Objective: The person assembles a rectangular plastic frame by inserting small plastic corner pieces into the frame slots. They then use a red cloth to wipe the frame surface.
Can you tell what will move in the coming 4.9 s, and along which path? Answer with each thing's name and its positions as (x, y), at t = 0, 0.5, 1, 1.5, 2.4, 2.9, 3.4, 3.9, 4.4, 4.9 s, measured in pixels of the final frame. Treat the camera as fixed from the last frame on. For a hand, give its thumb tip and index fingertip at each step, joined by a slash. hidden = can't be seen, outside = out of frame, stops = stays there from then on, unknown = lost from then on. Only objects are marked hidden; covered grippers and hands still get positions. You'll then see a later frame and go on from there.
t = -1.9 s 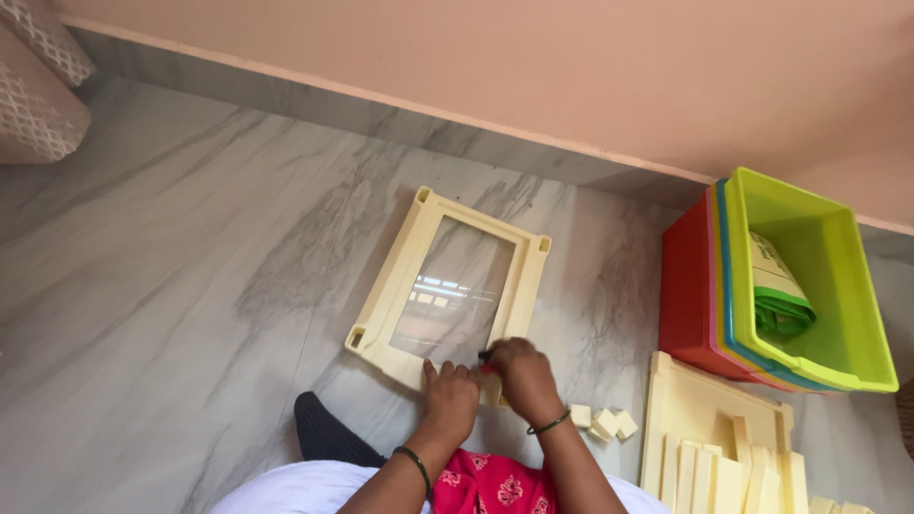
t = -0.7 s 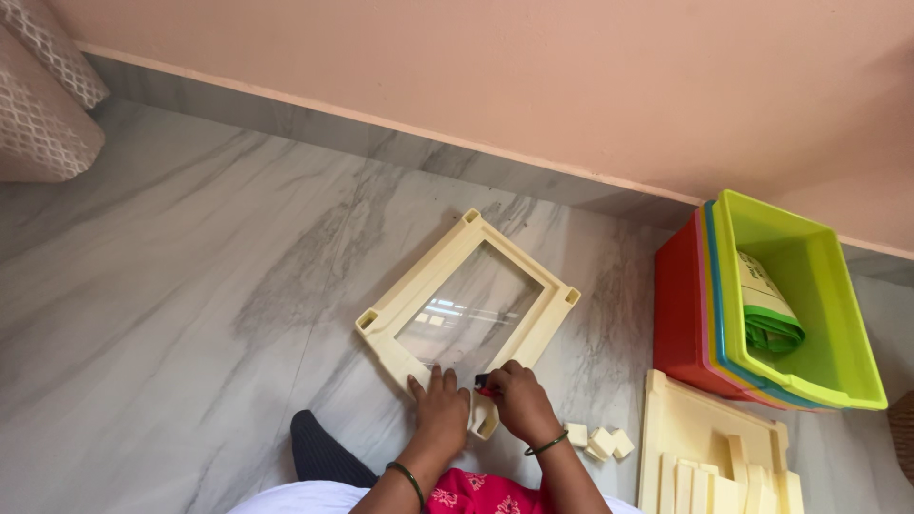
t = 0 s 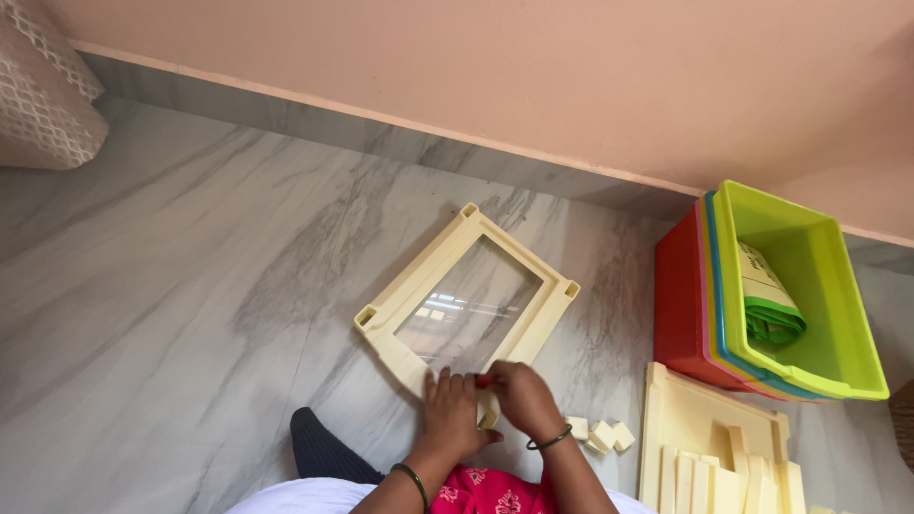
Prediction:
cream plastic frame with clear panel: (470, 307) (466, 307) (462, 309) (468, 309) (447, 318) (442, 332) (433, 334) (429, 326) stops
red and black cloth: (486, 380) (499, 395) (494, 370) (487, 360) (483, 376) (480, 386) (483, 370) (496, 342) (498, 327) (479, 350)
left hand: (499, 440)/(469, 377) (494, 447)/(477, 375) (478, 431)/(467, 369) (455, 423)/(453, 370) (471, 422)/(461, 381) (482, 453)/(462, 394) (486, 449)/(459, 393) (484, 445)/(478, 381) (492, 456)/(476, 374) (500, 451)/(467, 387)
right hand: (490, 384)/(487, 383) (499, 400)/(500, 396) (494, 376)/(496, 366) (497, 379)/(480, 366) (488, 402)/(474, 388) (491, 399)/(478, 395) (498, 388)/(478, 379) (500, 375)/(484, 353) (501, 368)/(487, 340) (481, 377)/(481, 349)

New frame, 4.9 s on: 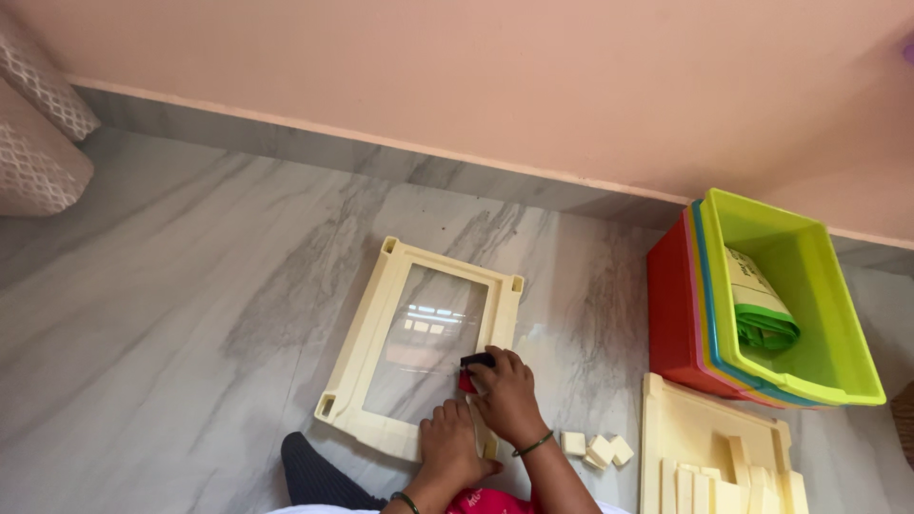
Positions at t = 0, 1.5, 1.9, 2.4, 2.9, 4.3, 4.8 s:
cream plastic frame with clear panel: (424, 347) (421, 345) (451, 331) (464, 330) (464, 335) (457, 335) (452, 339)
red and black cloth: (474, 370) (477, 379) (470, 383) (494, 374) (488, 380) (482, 380) (470, 385)
left hand: (499, 473)/(464, 407) (482, 468)/(449, 402) (452, 452)/(444, 389) (442, 434)/(438, 385) (446, 417)/(444, 383) (455, 417)/(455, 390) (454, 417)/(453, 395)
right hand: (477, 397)/(475, 369) (485, 394)/(477, 385) (484, 395)/(475, 396) (506, 384)/(501, 379) (499, 390)/(487, 383) (465, 423)/(469, 409) (474, 411)/(465, 392)

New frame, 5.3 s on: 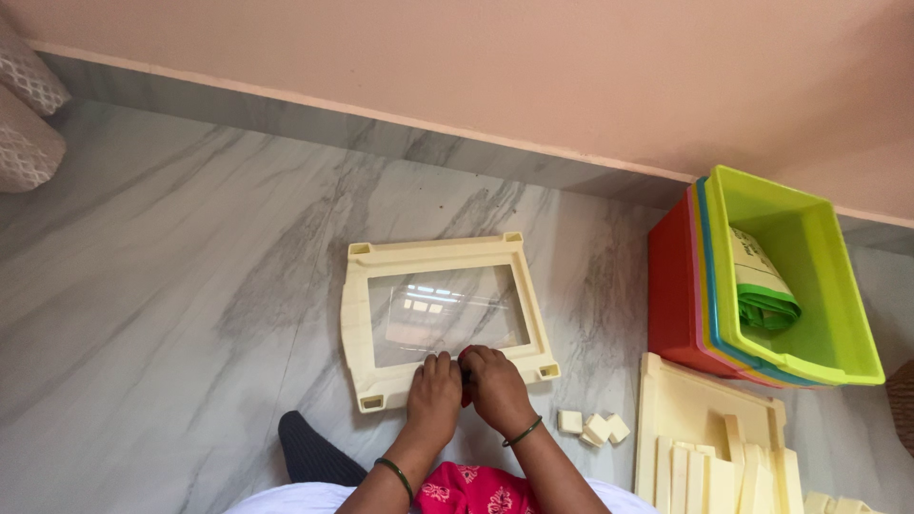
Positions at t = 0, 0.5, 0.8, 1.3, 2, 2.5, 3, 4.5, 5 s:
cream plastic frame with clear panel: (447, 314) (435, 315) (434, 313) (433, 311) (434, 311) (435, 309) (427, 310) stops
red and black cloth: (466, 381) (459, 375) (463, 380) (472, 374) (527, 348) (483, 360) (469, 362) (503, 381) (475, 373)
left hand: (452, 391)/(453, 373) (439, 385)/(435, 369) (442, 384)/(441, 370) (451, 382)/(455, 359) (451, 385)/(456, 360) (455, 380)/(456, 361) (454, 381)/(455, 354) (462, 391)/(477, 357) (456, 389)/(460, 355)
right hand: (469, 391)/(465, 368) (461, 395)/(458, 370) (463, 389)/(461, 368) (473, 370)/(477, 367) (502, 365)/(491, 349) (485, 378)/(478, 378) (475, 383)/(469, 361) (517, 389)/(516, 376) (485, 375)/(475, 367)

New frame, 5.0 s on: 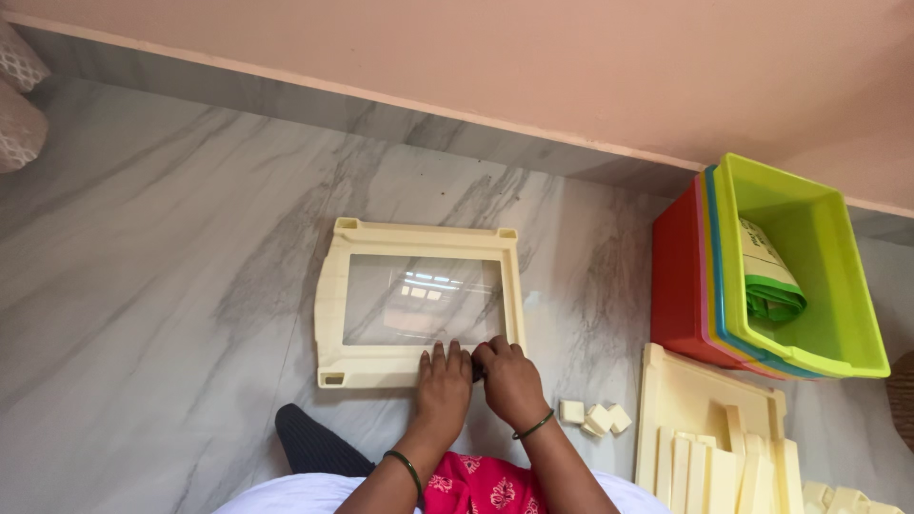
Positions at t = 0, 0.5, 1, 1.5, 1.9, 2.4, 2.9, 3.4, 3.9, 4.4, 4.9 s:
cream plastic frame with clear panel: (423, 303) (427, 300) (432, 297) (423, 301) (420, 296) (418, 294) (417, 292) (432, 287) (472, 284) stops
red and black cloth: (478, 367) (489, 365) (499, 361) (497, 372) (494, 379) (500, 357) (487, 352) (481, 364) (473, 366) (474, 360) (472, 369)
left hand: (459, 383)/(462, 349) (457, 378)/(462, 358) (464, 387)/(472, 356) (456, 388)/(456, 366) (481, 410)/(470, 366) (491, 414)/(462, 367) (486, 411)/(456, 363) (469, 416)/(456, 362) (449, 392)/(443, 338) (438, 379)/(441, 331) (444, 365)/(444, 346)
right hand: (489, 370)/(478, 361) (503, 373)/(491, 364) (513, 371)/(504, 358) (512, 375)/(500, 370) (511, 385)/(500, 381) (514, 366)/(504, 362) (506, 362)/(495, 359) (496, 367)/(486, 359) (475, 381)/(476, 364) (486, 367)/(476, 351) (485, 367)/(475, 355)

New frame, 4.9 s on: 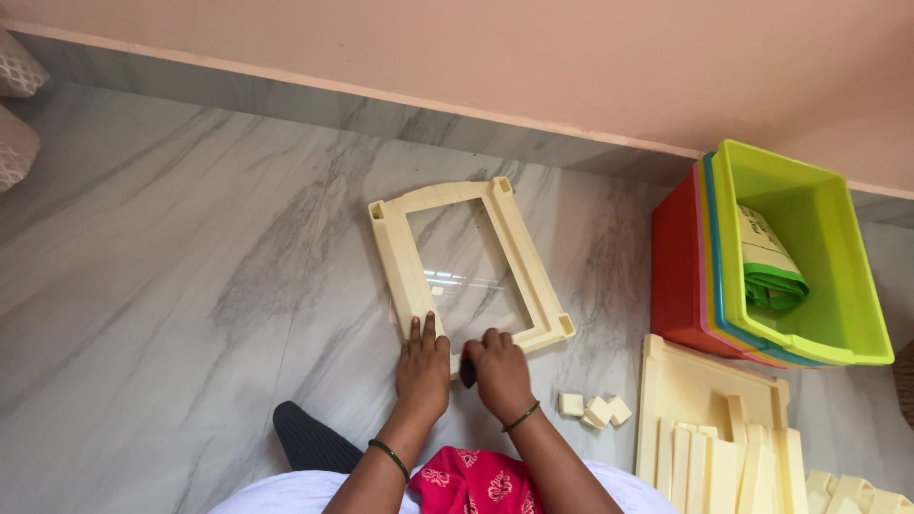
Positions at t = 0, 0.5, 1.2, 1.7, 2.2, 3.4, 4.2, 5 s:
cream plastic frame with clear panel: (467, 274) (466, 274) (462, 276) (458, 281) (452, 285) (443, 289) (453, 287) (451, 298)
red and black cloth: (467, 367) (471, 365) (485, 353) (478, 359) (472, 361) (492, 362) (530, 356) (534, 373)
left hand: (439, 363)/(440, 344) (443, 358)/(441, 346) (445, 364)/(443, 351) (443, 367)/(446, 358) (446, 369)/(452, 362) (457, 378)/(464, 371) (468, 418)/(486, 369) (488, 429)/(499, 374)
right hand: (481, 364)/(470, 352) (483, 365)/(474, 355) (500, 358)/(489, 348) (490, 358)/(481, 350) (486, 362)/(473, 355) (507, 361)/(498, 358) (542, 365)/(538, 354) (533, 390)/(537, 363)

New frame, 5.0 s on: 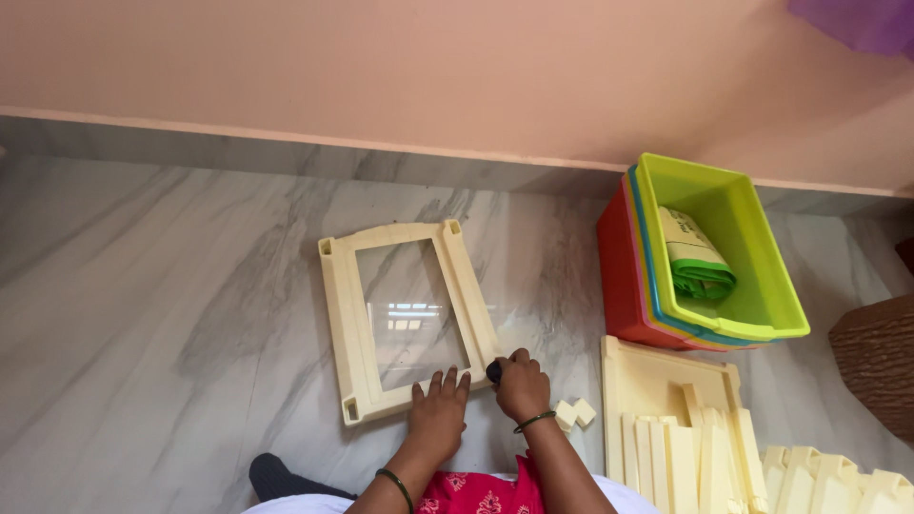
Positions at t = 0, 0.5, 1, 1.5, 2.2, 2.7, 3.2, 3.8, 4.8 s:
cream plastic frame with clear panel: (411, 313) (410, 312) (409, 314) (406, 314) (409, 316) (416, 314) (416, 313) (417, 315) (431, 326)
red and black cloth: (496, 371) (493, 371) (480, 351) (459, 363) (449, 379) (448, 377) (438, 380) (420, 392) (404, 413)
left hand: (459, 428)/(463, 375) (458, 419)/(461, 375) (442, 399)/(445, 375) (431, 398)/(433, 387) (435, 399)/(430, 381) (427, 395)/(431, 390) (421, 399)/(421, 384) (387, 361)/(380, 335) (387, 361)/(384, 337)
right hand: (497, 386)/(497, 362) (490, 387)/(499, 371) (488, 356)/(481, 341) (472, 365)/(467, 358) (450, 381)/(442, 373) (460, 379)/(451, 370) (444, 385)/(432, 373) (441, 395)/(420, 388) (420, 410)/(396, 405)

